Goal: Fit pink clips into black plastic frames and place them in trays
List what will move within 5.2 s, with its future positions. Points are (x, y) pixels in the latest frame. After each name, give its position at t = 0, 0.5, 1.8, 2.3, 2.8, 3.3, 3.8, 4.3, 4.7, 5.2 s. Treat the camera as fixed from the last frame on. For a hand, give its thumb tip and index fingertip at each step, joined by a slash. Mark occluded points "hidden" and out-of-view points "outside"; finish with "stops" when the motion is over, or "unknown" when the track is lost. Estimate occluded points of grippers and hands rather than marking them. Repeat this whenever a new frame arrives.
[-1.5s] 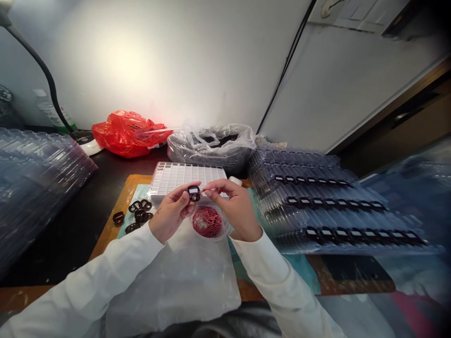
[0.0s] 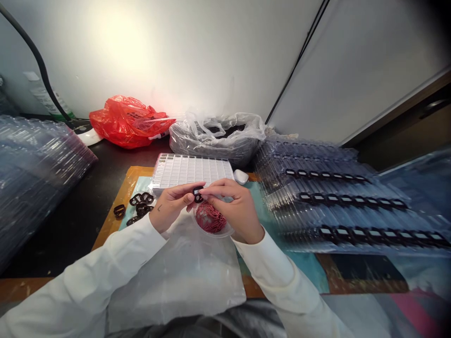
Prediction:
black plastic frame: (198, 195) (197, 190) (187, 184) (203, 197) (436, 175) (414, 179) (413, 177) hidden hidden hidden
left hand: (195, 194)/(203, 184) (192, 190)/(201, 182) (185, 183)/(195, 177) (195, 193)/(198, 183) (183, 175)/(190, 178) (183, 177)/(188, 184) (173, 173)/(178, 178) (190, 220)/(198, 224) (203, 246)/(211, 252) (159, 191)/(173, 198)
right hand: (206, 194)/(199, 192) (207, 191)/(202, 185) (208, 199)/(208, 200) (200, 202)/(198, 199) (363, 177)/(355, 178) (395, 180)/(390, 181) (413, 173)/(394, 172) (189, 158)/(186, 159) (141, 200)/(130, 194) (135, 163)/(136, 169)

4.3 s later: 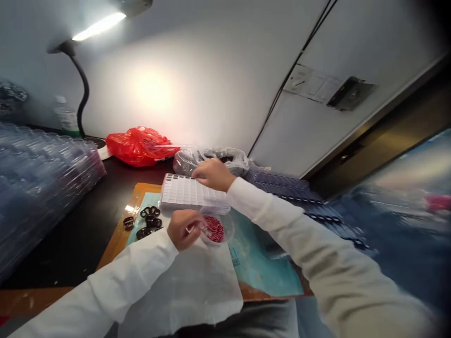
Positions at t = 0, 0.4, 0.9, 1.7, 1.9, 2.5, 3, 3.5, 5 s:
black plastic frame: hidden hidden (162, 181) (187, 189) (194, 195) (200, 201) (205, 202) (205, 205) (201, 201)
left hand: (203, 225)/(208, 229) (210, 250)/(216, 255) (182, 201)/(189, 207) (183, 185)/(186, 184) (194, 193)/(194, 187) (200, 200)/(201, 193) (202, 201)/(204, 196) (203, 202)/(203, 197) (201, 197)/(200, 195)
right hand: (198, 178)/(195, 179) (151, 212)/(142, 206) (160, 179)/(158, 183) (180, 182)/(174, 180) (173, 173)/(170, 175) (167, 175)/(169, 175) (208, 192)/(204, 190) (210, 198)/(203, 201) (212, 225)/(208, 230)

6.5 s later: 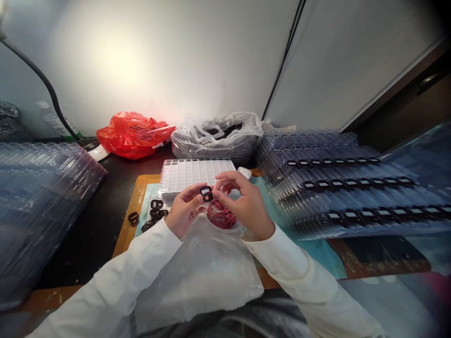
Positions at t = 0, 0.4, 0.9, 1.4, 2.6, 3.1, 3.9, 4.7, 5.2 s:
black plastic frame: (206, 193) (206, 194) (208, 194) (208, 194) (206, 194) (205, 194) (220, 201) (289, 144) hidden
left hand: (204, 195)/(204, 184) (203, 195)/(204, 184) (206, 196)/(207, 185) (205, 194)/(206, 185) (204, 194)/(203, 185) (202, 193)/(202, 185) (209, 201)/(206, 186) (186, 188)/(193, 189) (169, 190)/(177, 199)
right hand: (216, 190)/(216, 179) (216, 191)/(215, 180) (215, 193)/(212, 183) (217, 192)/(213, 184) (219, 197)/(209, 193) (217, 197)/(205, 191) (228, 203)/(223, 204) (283, 148)/(283, 148) (249, 144)/(246, 145)

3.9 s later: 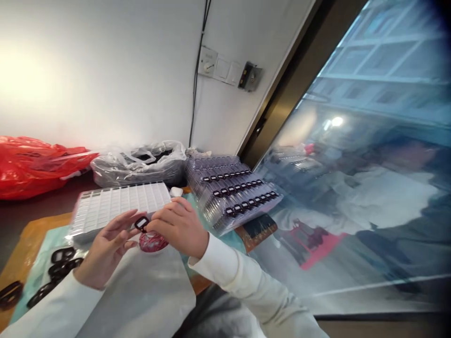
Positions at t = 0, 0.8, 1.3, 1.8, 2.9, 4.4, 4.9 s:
black plastic frame: (142, 223) (203, 166) hidden hidden hidden (193, 169) (193, 169)
black plastic frame: hidden hidden hidden hidden (101, 205) (116, 215) (118, 216)
left hand: (131, 227)/(131, 212) (103, 221)/(115, 219) (78, 228)/(91, 237) (125, 263)/(126, 264) (94, 205)/(108, 202) (104, 212)/(122, 208) (107, 213)/(122, 209)
right hand: (151, 224)/(148, 227) (199, 169)/(200, 169) (170, 169)/(168, 169) (39, 261)/(47, 261) (95, 197)/(92, 199) (122, 206)/(115, 209) (124, 212)/(114, 213)

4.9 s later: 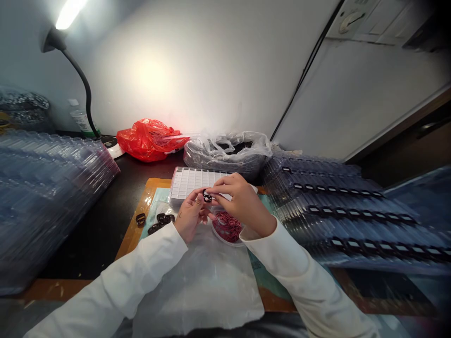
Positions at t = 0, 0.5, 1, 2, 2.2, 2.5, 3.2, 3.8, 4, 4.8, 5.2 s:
black plastic frame: (207, 196) (207, 196) (209, 196) (205, 194) (204, 192) (205, 193) (213, 200) stops
left hand: (202, 192)/(208, 191) (208, 195)/(206, 191) (209, 197)/(209, 188) (204, 193)/(208, 185) (203, 192)/(207, 184) (203, 193)/(209, 186) (207, 198)/(219, 193) (210, 199)/(220, 193) (212, 201)/(221, 193) (213, 202)/(221, 194) (211, 198)/(221, 195)
right hand: (213, 195)/(206, 193) (217, 207)/(205, 196) (224, 205)/(211, 190) (220, 218)/(218, 221) (219, 217)/(219, 222) (224, 218)/(223, 220) (223, 200)/(218, 199) (221, 203)/(217, 201) (221, 203)/(217, 202) (221, 204)/(215, 202) (229, 196)/(224, 182)

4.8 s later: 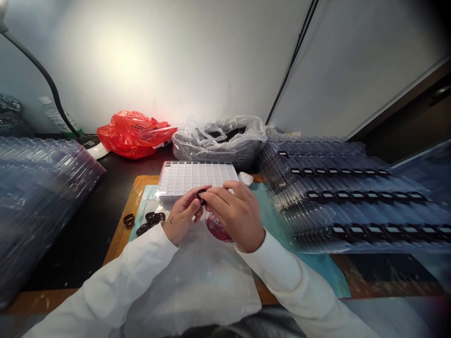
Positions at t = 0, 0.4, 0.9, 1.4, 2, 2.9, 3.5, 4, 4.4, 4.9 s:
black plastic frame: (202, 196) (201, 194) (202, 195) (202, 197) (200, 194) (196, 195) (300, 151) (294, 153) (294, 154) hidden
left hand: (199, 197)/(209, 187) (196, 193)/(209, 189) (197, 195)/(210, 194) (198, 195)/(210, 197) (195, 192)/(208, 196) (197, 195)/(207, 188) (179, 183)/(193, 190) (181, 184)/(192, 190) (181, 184)/(191, 191) (196, 236)/(197, 233)
right hand: (207, 198)/(201, 196) (216, 189)/(208, 174) (212, 193)/(204, 179) (213, 193)/(202, 184) (215, 195)/(204, 180) (202, 201)/(194, 196) (303, 150)/(303, 145) (299, 152)/(294, 146) (310, 148)/(298, 144) (204, 214)/(195, 213)

